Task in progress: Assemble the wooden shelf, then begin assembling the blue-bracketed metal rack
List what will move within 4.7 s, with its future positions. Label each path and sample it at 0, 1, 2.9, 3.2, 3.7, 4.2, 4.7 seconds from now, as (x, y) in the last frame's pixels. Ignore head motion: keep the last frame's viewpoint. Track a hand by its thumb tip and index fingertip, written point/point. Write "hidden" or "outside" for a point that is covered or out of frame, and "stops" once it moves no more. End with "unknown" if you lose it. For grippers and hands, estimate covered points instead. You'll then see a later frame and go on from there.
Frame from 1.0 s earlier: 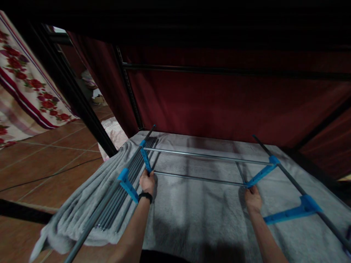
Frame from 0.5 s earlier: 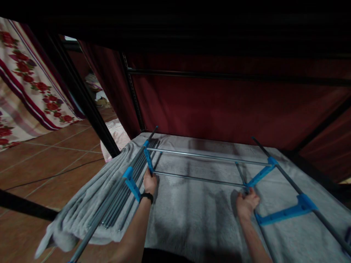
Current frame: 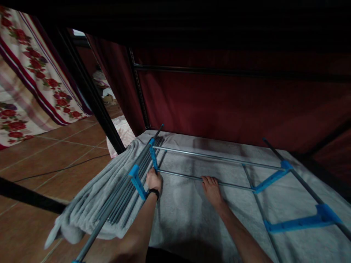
left hand: (158, 173)/(157, 169) (157, 174)/(155, 169) (159, 171)/(157, 170) (159, 171)/(157, 170) (159, 173)/(157, 170) (158, 172)/(156, 169) (161, 183)/(158, 174)
right hand: (204, 183)/(201, 179) (197, 181)/(199, 182) (255, 194)/(257, 189) (256, 194)/(258, 188) (254, 193)/(257, 191) (254, 193)/(258, 190) (238, 207)/(245, 197)

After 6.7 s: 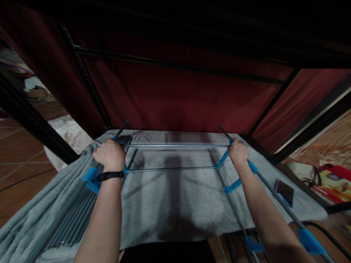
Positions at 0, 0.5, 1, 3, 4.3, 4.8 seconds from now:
left hand: (112, 144)/(112, 146) (114, 144)/(113, 145) (115, 146)/(112, 144) (130, 166)/(127, 161) (128, 179)/(121, 173) (155, 168)/(156, 160)

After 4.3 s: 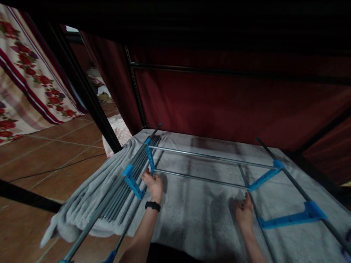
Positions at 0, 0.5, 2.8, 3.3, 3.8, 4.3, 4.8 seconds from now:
thin gray metal rod: hidden hidden hidden hidden (138, 119) (168, 125) (195, 126)
left hand: (155, 176)/(151, 169) (181, 172)/(183, 164) unknown

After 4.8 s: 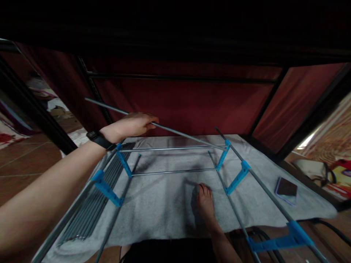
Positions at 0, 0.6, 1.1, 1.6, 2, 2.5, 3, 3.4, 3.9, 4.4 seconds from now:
thin gray metal rod: (156, 125) (162, 158) (168, 177) (173, 180) (171, 178) (172, 180) (170, 182) (171, 177) (171, 171) (171, 169)
left hand: (155, 126)/(159, 124) (169, 160)/(173, 162) (168, 178)/(171, 179) (165, 183)/(169, 183) (164, 181)/(168, 179) (168, 183)/(170, 181) (166, 185)/(169, 183) (169, 179)/(171, 178) (170, 172)/(172, 172) (171, 171)/(172, 170)
right hand: (201, 195)/(198, 186) (201, 196)/(198, 186) (201, 194)/(199, 186) (210, 185)/(209, 180) (211, 176)/(210, 174) (211, 174)/(211, 174) (205, 175)/(204, 175) (205, 170)/(205, 170) (205, 164)/(204, 163) (205, 164)/(204, 163)

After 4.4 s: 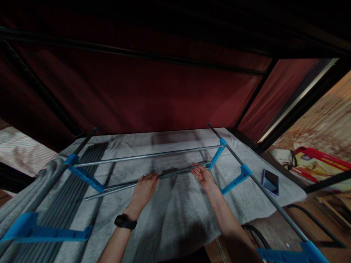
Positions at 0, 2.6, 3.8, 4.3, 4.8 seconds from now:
metal rack frame with blue brackets: (158, 155) hidden (166, 155) stops

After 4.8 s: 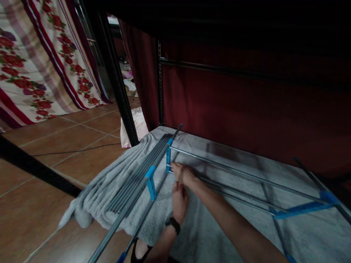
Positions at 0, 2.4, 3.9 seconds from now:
left hand: (186, 188)/(188, 185) (172, 164)/(171, 164) (172, 169)/(172, 163)
right hand: (173, 170)/(171, 167) (167, 166)/(168, 165) (173, 167)/(170, 164)

